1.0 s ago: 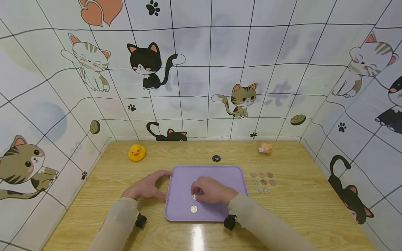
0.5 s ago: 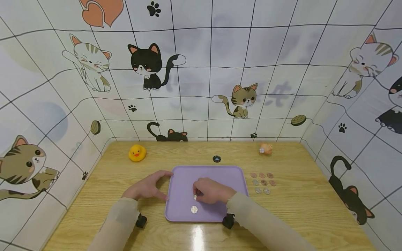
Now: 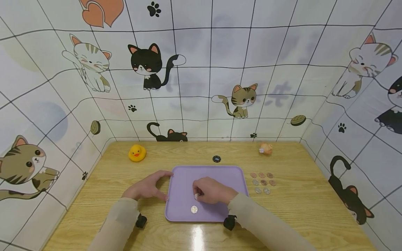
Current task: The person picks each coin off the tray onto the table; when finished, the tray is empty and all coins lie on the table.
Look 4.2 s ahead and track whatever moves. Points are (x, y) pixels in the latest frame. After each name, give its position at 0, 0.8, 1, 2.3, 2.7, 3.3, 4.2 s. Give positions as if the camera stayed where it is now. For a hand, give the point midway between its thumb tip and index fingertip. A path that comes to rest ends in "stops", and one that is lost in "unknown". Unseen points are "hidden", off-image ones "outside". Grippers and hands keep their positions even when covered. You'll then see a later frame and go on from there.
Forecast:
silver coin: (196, 197) (203, 195) (208, 193) (250, 192) (262, 190) (277, 190) (276, 191)
right hand: (200, 197) (206, 196) (211, 194) (253, 191) (265, 189) (278, 188) (279, 190)

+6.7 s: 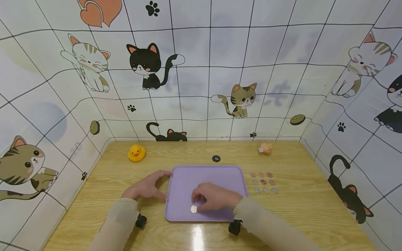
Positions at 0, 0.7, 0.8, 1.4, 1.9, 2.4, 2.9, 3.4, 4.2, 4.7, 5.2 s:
silver coin: (193, 209) (193, 209) (193, 209) (193, 209) (193, 208) (202, 202) (211, 195) (228, 191) (257, 197) (261, 203) (261, 202)
right hand: (198, 208) (196, 210) (196, 210) (198, 210) (197, 209) (201, 205) (214, 194) (231, 192) (258, 196) (262, 201) (263, 201)

